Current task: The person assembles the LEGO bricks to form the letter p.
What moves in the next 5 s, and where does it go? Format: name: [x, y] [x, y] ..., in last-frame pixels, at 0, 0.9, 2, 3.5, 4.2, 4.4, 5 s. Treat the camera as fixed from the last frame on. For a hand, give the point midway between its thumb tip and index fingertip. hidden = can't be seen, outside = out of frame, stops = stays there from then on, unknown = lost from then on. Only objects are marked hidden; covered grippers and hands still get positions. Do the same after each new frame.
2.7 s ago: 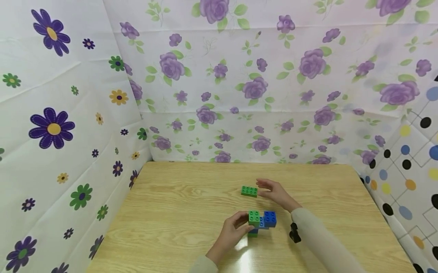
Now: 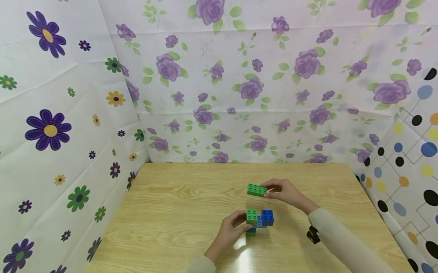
long green brick: [257, 190] [258, 205] [258, 212] stops
right hand: [259, 188] [261, 202] [259, 208] [255, 209] [251, 211] [251, 211] [254, 208]

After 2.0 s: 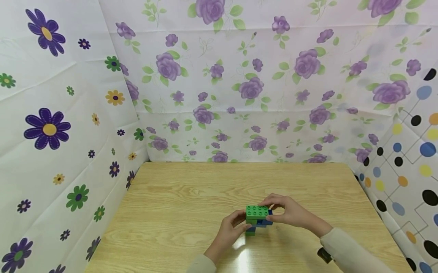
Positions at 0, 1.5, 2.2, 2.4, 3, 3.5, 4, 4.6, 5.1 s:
dark blue square brick: [268, 219] [268, 219] [268, 219] [268, 219] [268, 219] [268, 219] [268, 219] [268, 215] [264, 208]
long green brick: [257, 212] [257, 212] [257, 211] [257, 212] [257, 211] [257, 211] [257, 211] [257, 210] [252, 199]
left hand: [247, 216] [247, 216] [247, 216] [247, 216] [247, 216] [247, 216] [247, 216] [245, 214] [241, 206]
right hand: [259, 208] [255, 209] [250, 210] [250, 211] [254, 208] [264, 203] [267, 211] [268, 210] [264, 201]

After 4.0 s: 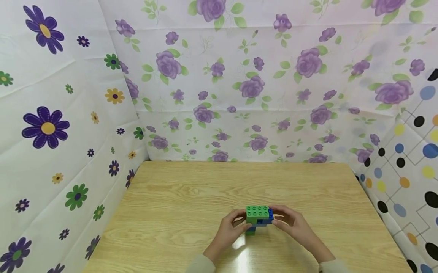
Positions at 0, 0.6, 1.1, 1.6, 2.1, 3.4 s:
dark blue square brick: [269, 218] [268, 216] [264, 208] [258, 201] [254, 199] [253, 202]
long green brick: [257, 212] [257, 210] [253, 199] [248, 191] [245, 190] [244, 193]
green and blue brick assembly: [253, 224] [253, 223] [249, 216] [245, 211] [242, 210] [242, 211]
left hand: [247, 216] [245, 214] [241, 206] [236, 199] [235, 198] [234, 202]
right hand: [267, 211] [268, 210] [264, 202] [259, 195] [255, 194] [253, 200]

